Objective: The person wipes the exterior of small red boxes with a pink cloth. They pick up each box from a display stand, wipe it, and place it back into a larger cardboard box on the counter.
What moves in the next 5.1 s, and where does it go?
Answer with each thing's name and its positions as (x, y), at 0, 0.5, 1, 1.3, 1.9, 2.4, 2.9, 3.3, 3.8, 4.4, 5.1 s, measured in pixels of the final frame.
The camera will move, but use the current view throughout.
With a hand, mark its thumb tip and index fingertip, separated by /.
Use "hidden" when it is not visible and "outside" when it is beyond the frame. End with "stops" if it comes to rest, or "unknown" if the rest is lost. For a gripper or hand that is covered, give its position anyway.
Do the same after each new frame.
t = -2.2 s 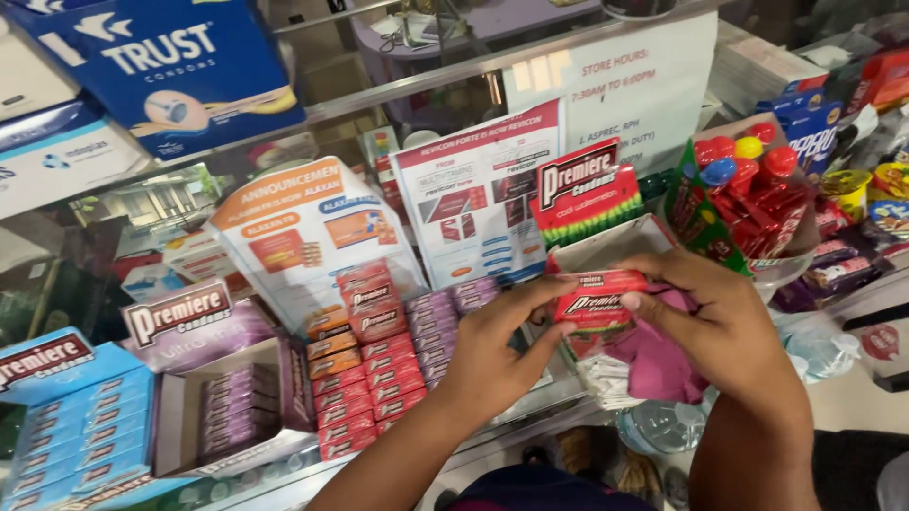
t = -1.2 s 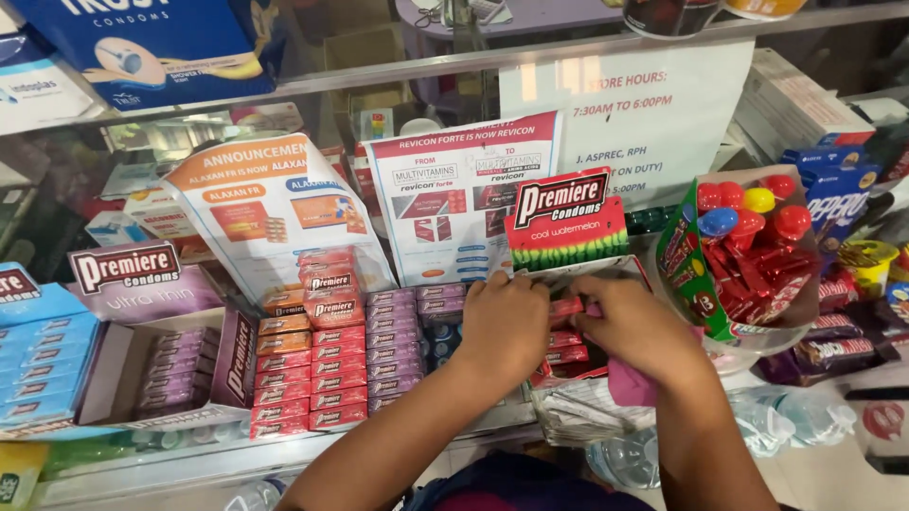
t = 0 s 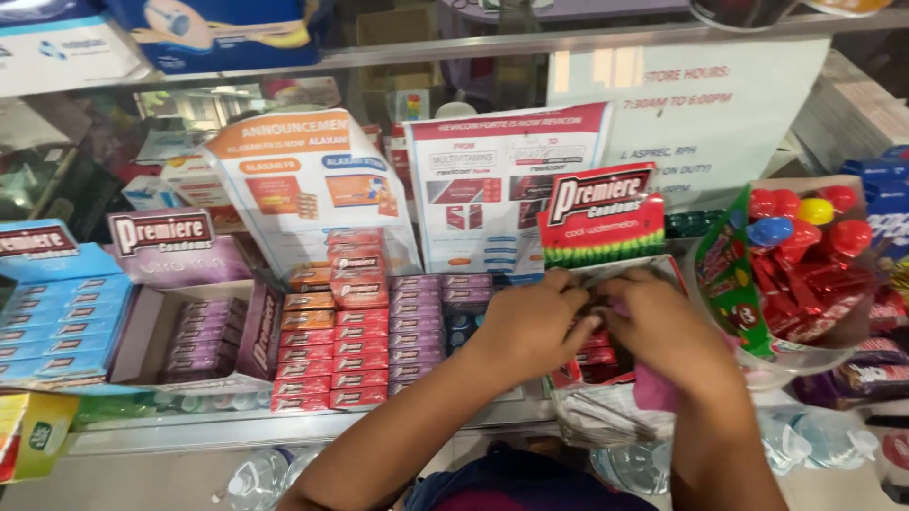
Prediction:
pink cloth: (653, 386) (633, 398) (435, 390) (394, 377) (370, 391) (389, 418) (382, 429) (404, 421) (417, 408) (399, 387) (413, 381)
small red Premiere box: (301, 402) (301, 402) (301, 402) (297, 412) (285, 424) (287, 419) (302, 399) (347, 387) (370, 379) (376, 388) (383, 377)
left hand: (591, 322)/(580, 307) (399, 338)/(401, 308) (302, 436)/(296, 407) (291, 431)/(285, 413) (283, 436)/(274, 421) (278, 437)/(270, 419) (289, 422)/(268, 397) (327, 436)/(324, 373) (357, 432)/(358, 346) (385, 432)/(373, 358) (382, 437)/(373, 334)
right hand: (603, 320)/(596, 294) (657, 333)/(652, 310) (430, 337)/(423, 308) (388, 332)/(378, 308) (345, 345)/(343, 330) (341, 382)/(336, 366) (336, 415)/(330, 381) (370, 396)/(372, 365) (397, 378)/(403, 347) (387, 372)/(392, 360) (407, 349)/(411, 339)

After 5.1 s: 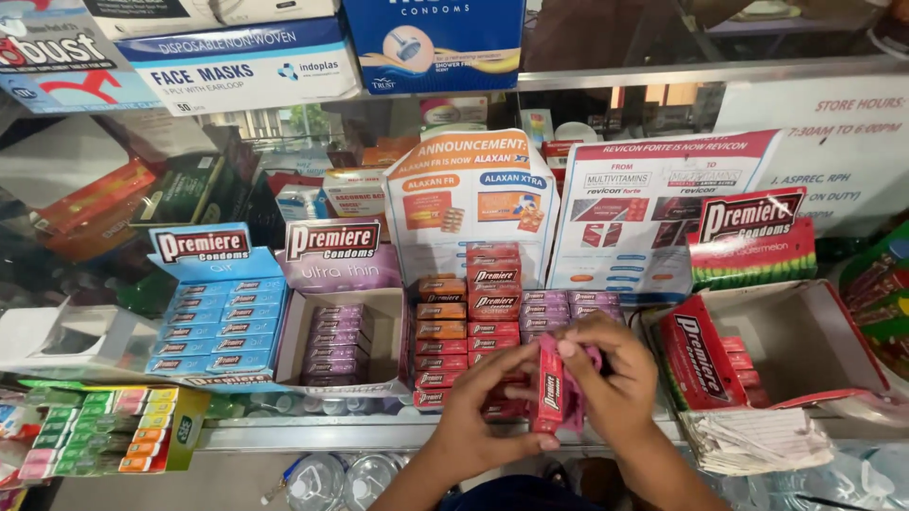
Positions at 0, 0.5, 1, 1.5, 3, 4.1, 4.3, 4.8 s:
pink cloth: (572, 390) (551, 420) (560, 383) (525, 398) (520, 379) (521, 376) (513, 382) (498, 379)
small red Premiere box: (547, 385) (527, 367) (534, 382) (491, 349) (483, 343) (480, 376) (476, 369) (462, 365)
left hand: (553, 444)/(535, 342) (539, 421)/(512, 326) (545, 446)/(517, 334) (517, 397)/(473, 316) (499, 391)/(470, 306) (488, 427)/(476, 333) (487, 422)/(472, 330) (474, 416)/(458, 324)
right hand: (563, 358)/(569, 349) (553, 404)/(561, 397) (554, 349)/(563, 336) (522, 404)/(523, 389) (511, 370)/(516, 359) (509, 357)/(510, 347) (505, 365)/(507, 358) (488, 365)/(487, 357)

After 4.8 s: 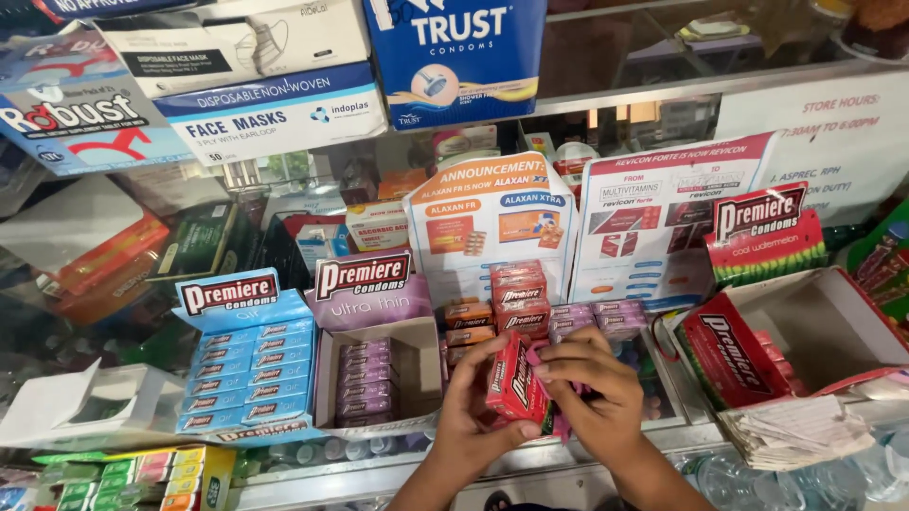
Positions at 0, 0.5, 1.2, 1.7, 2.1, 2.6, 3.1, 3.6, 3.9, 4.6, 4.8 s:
pink cloth: (557, 390) (541, 375) (545, 358) (530, 363) (549, 373) (525, 375) (537, 374) (547, 362) (543, 388) (573, 406) (582, 392)
small red Premiere box: (517, 380) (513, 359) (514, 361) (516, 360) (519, 364) (515, 353) (502, 340) (518, 359) (519, 360) (539, 370) (550, 376)
left hand: (537, 430)/(506, 340) (532, 410)/(498, 327) (532, 405)/(500, 326) (536, 407)/(508, 329) (536, 412)/(509, 332) (534, 402)/(506, 324) (521, 380)/(484, 311) (534, 401)/(503, 327) (539, 404)/(506, 330) (558, 419)/(527, 333) (565, 421)/(542, 333)
right hand: (544, 378)/(545, 369) (545, 383)/(542, 376) (543, 367)/(540, 358) (534, 377)/(534, 372) (540, 368)/(539, 362) (531, 381)/(528, 377) (534, 357)/(532, 347) (542, 357)/(539, 351) (541, 379)/(539, 377) (553, 378)/(552, 371) (562, 345)/(557, 334)

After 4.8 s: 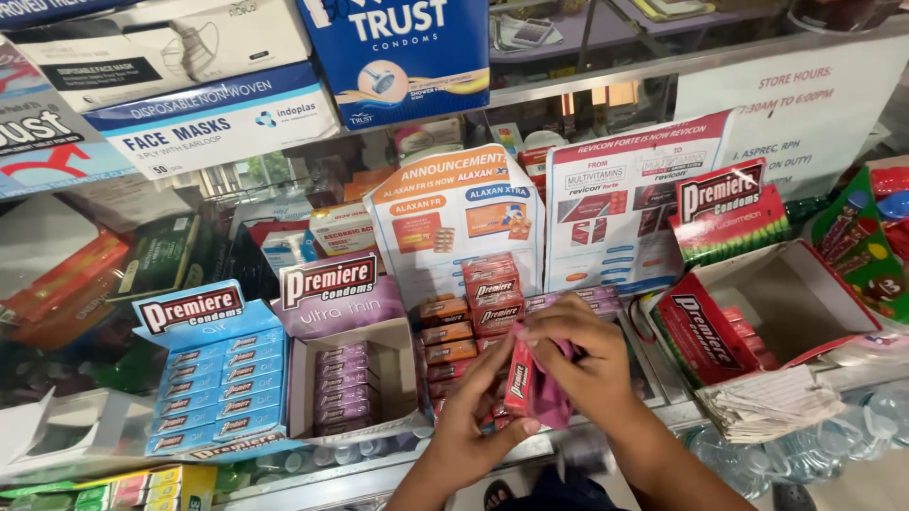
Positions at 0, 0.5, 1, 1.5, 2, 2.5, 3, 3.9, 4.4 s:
pink cloth: (551, 390) (545, 388) (544, 387) (536, 408) (528, 409) (538, 400) (579, 337) (608, 391) (625, 392)
small red Premiere box: (520, 376) (503, 359) (500, 367) (490, 353) (481, 355) (497, 364) (557, 363) (555, 345) (561, 337)
left hand: (536, 421)/(510, 333) (519, 377)/(503, 325) (517, 375)/(504, 341) (489, 363)/(447, 312) (448, 372)/(462, 298) (462, 374)/(501, 315) (580, 410)/(539, 316) (551, 362)/(523, 303) (556, 353)/(533, 300)
right hand: (530, 344)/(523, 333) (538, 328)/(533, 318) (542, 340)/(542, 332) (524, 360)/(526, 350) (513, 388)/(519, 377) (527, 375)/(532, 368) (561, 317)/(569, 305) (591, 325)/(584, 306) (585, 336)/(570, 307)

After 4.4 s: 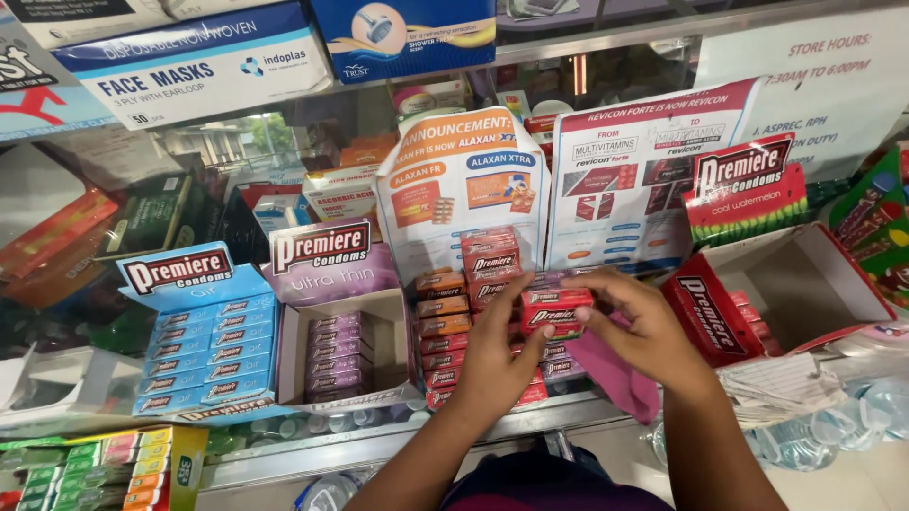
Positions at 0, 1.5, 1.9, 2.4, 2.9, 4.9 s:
small red Premiere box: (557, 312) (729, 276) hidden hidden hidden (721, 291)
left hand: (551, 329)/(531, 274) (693, 318)/(716, 271) (694, 308)/(706, 286) (689, 315)/(723, 273) (660, 319)/(680, 276) (497, 414)/(497, 401)
right hand: (582, 313)/(568, 282) (757, 283)/(738, 260) (739, 303)/(721, 275) (739, 286)/(726, 266) (696, 302)/(700, 267) (617, 499)/(606, 470)

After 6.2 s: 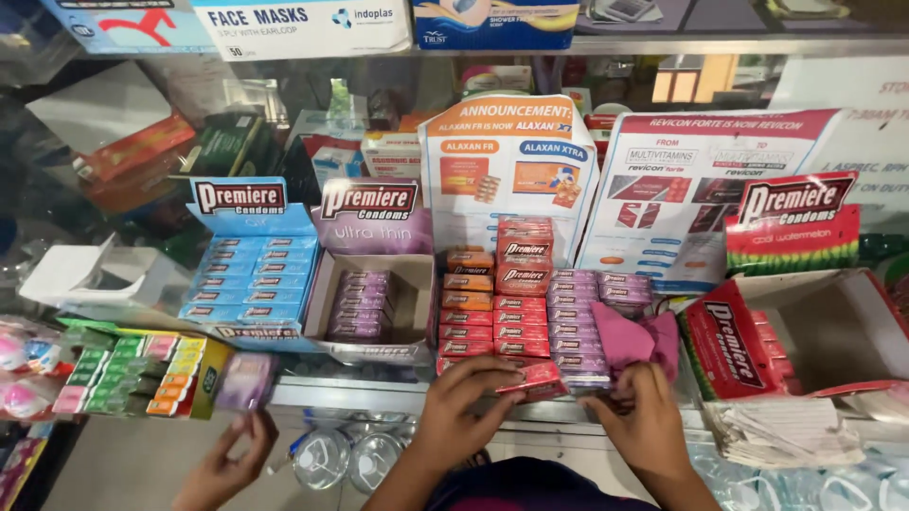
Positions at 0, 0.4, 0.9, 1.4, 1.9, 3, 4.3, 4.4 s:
pink cloth: (635, 341) (672, 364) (701, 381) (736, 339) (646, 262) (738, 174) (680, 263) (683, 256)
small red Premiere box: (530, 380) (530, 367) (534, 330) (555, 327) (586, 338) (629, 322) (584, 302) (588, 307)
left hand: (518, 401)/(515, 383) (517, 380)/(507, 363) (515, 348)/(511, 314) (539, 330)/(540, 288) (599, 383)/(592, 293) (633, 360)/(619, 276) (603, 337)/(568, 275) (608, 341)/(570, 279)
right hand: (589, 401)/(625, 385) (627, 400)/(649, 356) (632, 360)/(636, 344) (719, 325)/(738, 317) (611, 329)/(611, 302) (654, 316)/(636, 299) (630, 341)/(635, 318) (634, 336)/(637, 311)

